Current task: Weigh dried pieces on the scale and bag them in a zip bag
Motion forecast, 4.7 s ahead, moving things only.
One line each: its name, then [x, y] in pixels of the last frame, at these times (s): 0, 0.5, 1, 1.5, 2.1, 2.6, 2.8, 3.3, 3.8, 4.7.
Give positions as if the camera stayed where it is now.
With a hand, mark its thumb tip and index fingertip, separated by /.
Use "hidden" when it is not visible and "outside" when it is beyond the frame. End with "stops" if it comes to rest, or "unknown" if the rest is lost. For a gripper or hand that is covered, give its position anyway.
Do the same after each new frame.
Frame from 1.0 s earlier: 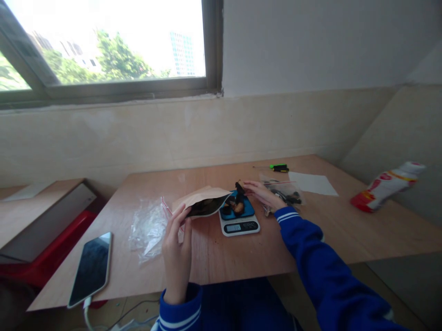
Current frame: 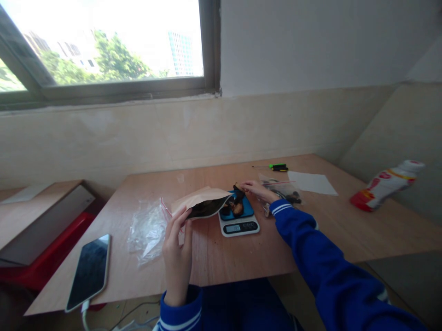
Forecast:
brown paper pouch with red label: [200, 201] [201, 201] [199, 200] [189, 183] [200, 188] [193, 181] stops
clear zip bag with red seal: hidden hidden hidden hidden hidden hidden hidden [157, 231] [164, 228] [216, 213]
tan dried peel piece: [239, 190] [241, 193] [248, 203] stops
left hand: [189, 223]/[191, 213] [189, 224]/[190, 212] [182, 215]/[183, 206] [174, 187]/[174, 180] [184, 194]/[185, 189] unknown

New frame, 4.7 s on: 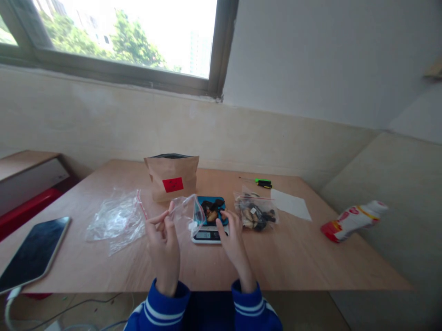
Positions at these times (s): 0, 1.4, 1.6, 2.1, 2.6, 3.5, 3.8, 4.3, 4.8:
brown dried peel piece: [212, 216] [226, 214] [219, 201] hidden hidden hidden hidden hidden hidden
dark dried peel piece: [207, 205] [207, 205] [207, 205] [207, 205] [207, 205] [207, 205] [219, 207] hidden hidden
right hand: [217, 221]/[217, 215] [221, 213]/[223, 206] [214, 205]/[221, 195] [212, 208]/[213, 199] [218, 210]/[219, 201] [216, 201]/[214, 193] [218, 207]/[217, 202] [206, 201]/[204, 193] [204, 207]/[202, 206]

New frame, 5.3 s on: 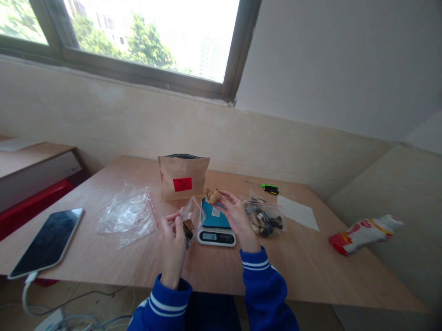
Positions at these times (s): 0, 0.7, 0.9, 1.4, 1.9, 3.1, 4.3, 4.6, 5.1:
clear zip bag with red seal: [190, 222] [194, 230] [194, 241] [215, 237] [201, 236] [212, 244] stops
dark and tan dried peel piece: [213, 197] [198, 229] [200, 246] hidden hidden hidden hidden hidden hidden
left hand: [178, 216]/[178, 216] [181, 212]/[179, 215] [184, 214]/[182, 218] [197, 224]/[202, 223] [179, 218]/[181, 218] [187, 220]/[189, 225] [191, 226]/[191, 228] [195, 227]/[194, 230] [194, 229]/[192, 230]
right hand: [219, 196]/[217, 194] [214, 205]/[208, 194] [219, 219]/[203, 215] [247, 217]/[240, 224] [226, 227]/[223, 229] [248, 234]/[234, 240] [235, 232]/[233, 239] [235, 232]/[232, 239] [235, 233]/[232, 235]

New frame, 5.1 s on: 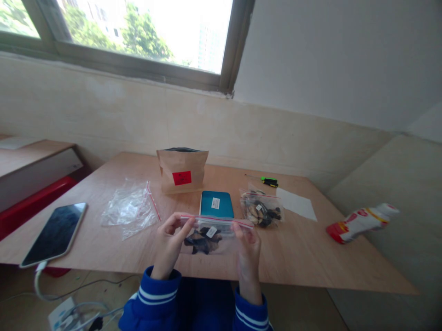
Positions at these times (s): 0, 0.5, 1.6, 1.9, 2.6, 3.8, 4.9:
clear zip bag with red seal: [209, 235] [211, 234] [213, 237] [212, 236] [211, 237] [237, 214] [260, 207]
left hand: [193, 219]/[192, 220] [196, 221]/[196, 218] [210, 228]/[206, 229] [209, 226]/[204, 227] [206, 227]/[205, 227] [175, 211]/[184, 205] [176, 166]/[178, 152]
right hand: [233, 223]/[231, 225] [225, 225]/[222, 227] [219, 226]/[218, 229] [216, 227]/[216, 226] [213, 224]/[211, 227] [242, 222]/[248, 212] [246, 202]/[244, 192]

